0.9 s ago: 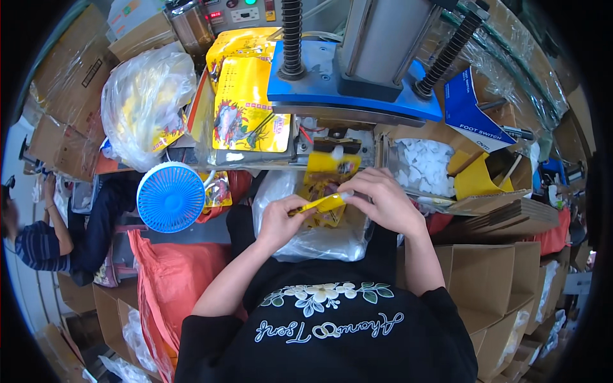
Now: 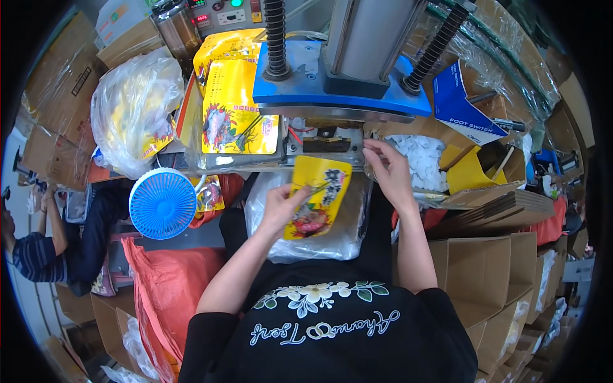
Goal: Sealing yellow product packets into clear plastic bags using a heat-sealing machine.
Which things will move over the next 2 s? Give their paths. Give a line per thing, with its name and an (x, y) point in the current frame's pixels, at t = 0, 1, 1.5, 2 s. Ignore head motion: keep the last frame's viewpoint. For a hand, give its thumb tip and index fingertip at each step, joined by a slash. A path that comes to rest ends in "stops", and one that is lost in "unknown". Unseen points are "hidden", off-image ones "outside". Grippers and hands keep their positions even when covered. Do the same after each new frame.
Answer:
yellow printed product packet: (317, 198) (265, 246) (269, 250) (270, 247)
left hand: (308, 188)/(310, 191) (249, 243)/(258, 239) (257, 248)/(265, 245) (257, 246)/(266, 242)
right hand: (366, 155)/(366, 141) (303, 237)/(302, 232) (315, 221)/(311, 216) (302, 215)/(302, 204)

